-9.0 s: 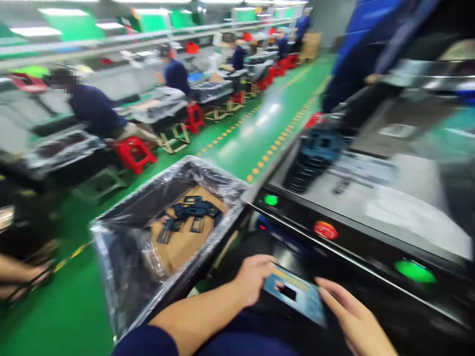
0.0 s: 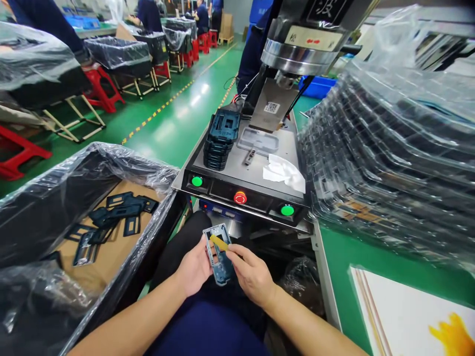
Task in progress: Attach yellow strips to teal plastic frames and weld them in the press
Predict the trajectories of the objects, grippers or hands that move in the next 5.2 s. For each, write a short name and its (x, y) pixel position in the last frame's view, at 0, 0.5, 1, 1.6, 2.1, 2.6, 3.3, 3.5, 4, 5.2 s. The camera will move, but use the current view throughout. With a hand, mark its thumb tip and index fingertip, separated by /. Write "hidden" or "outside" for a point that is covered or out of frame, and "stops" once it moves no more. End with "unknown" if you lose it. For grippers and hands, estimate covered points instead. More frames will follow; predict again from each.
teal plastic frame: (219, 253) (221, 255) (222, 257) (216, 251) (222, 256) (224, 254) (219, 247) (220, 243) (264, 157) (258, 139)
yellow strip: (220, 243) (214, 249) (215, 247) (216, 248) (219, 250) (217, 248) (217, 249) (217, 246) (258, 159) (254, 141)
left hand: (207, 235)/(221, 241) (209, 237)/(223, 242) (213, 241)/(225, 244) (206, 236)/(217, 237) (209, 238)/(222, 242) (213, 243)/(227, 245) (212, 243)/(222, 241) (214, 243)/(222, 236) (204, 239)/(205, 223) unknown
right hand: (234, 260)/(224, 253) (226, 274)/(217, 269) (224, 271)/(215, 267) (230, 259)/(222, 256) (230, 265)/(222, 259) (223, 265)/(219, 258) (217, 275)/(224, 244) (227, 268)/(230, 237) (268, 172)/(273, 149) (260, 143)/(261, 135)

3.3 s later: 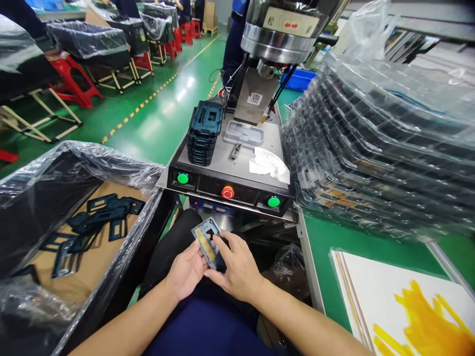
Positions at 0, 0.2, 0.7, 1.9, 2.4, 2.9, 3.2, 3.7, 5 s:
teal plastic frame: (209, 243) (210, 239) (249, 150) (243, 133) (244, 131) (249, 128) stops
yellow strip: (206, 245) (206, 243) (243, 152) (239, 134) (237, 132) (245, 130) (245, 130) (245, 130) hidden
left hand: (201, 240)/(212, 237) (203, 239)/(211, 232) (194, 236)/(194, 220) unknown
right hand: (207, 271)/(212, 239) (217, 264)/(219, 232) (254, 164)/(257, 142) (246, 136)/(246, 128) (235, 135)/(237, 139) (256, 176)/(254, 181) (270, 197)/(265, 202) (269, 197)/(265, 200) (269, 183)/(264, 183)

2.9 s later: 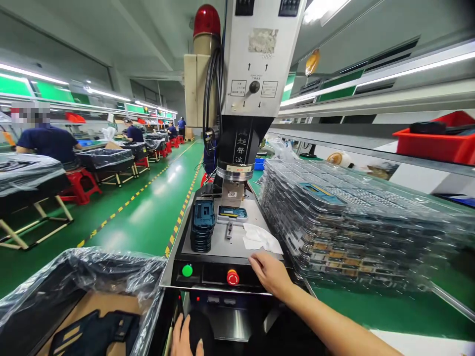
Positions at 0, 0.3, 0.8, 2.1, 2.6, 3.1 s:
right hand: (250, 256)/(250, 259) (268, 274)/(267, 281) (268, 275)/(266, 279) (262, 260)/(259, 261) (236, 219)/(235, 220) (230, 214)/(232, 216)

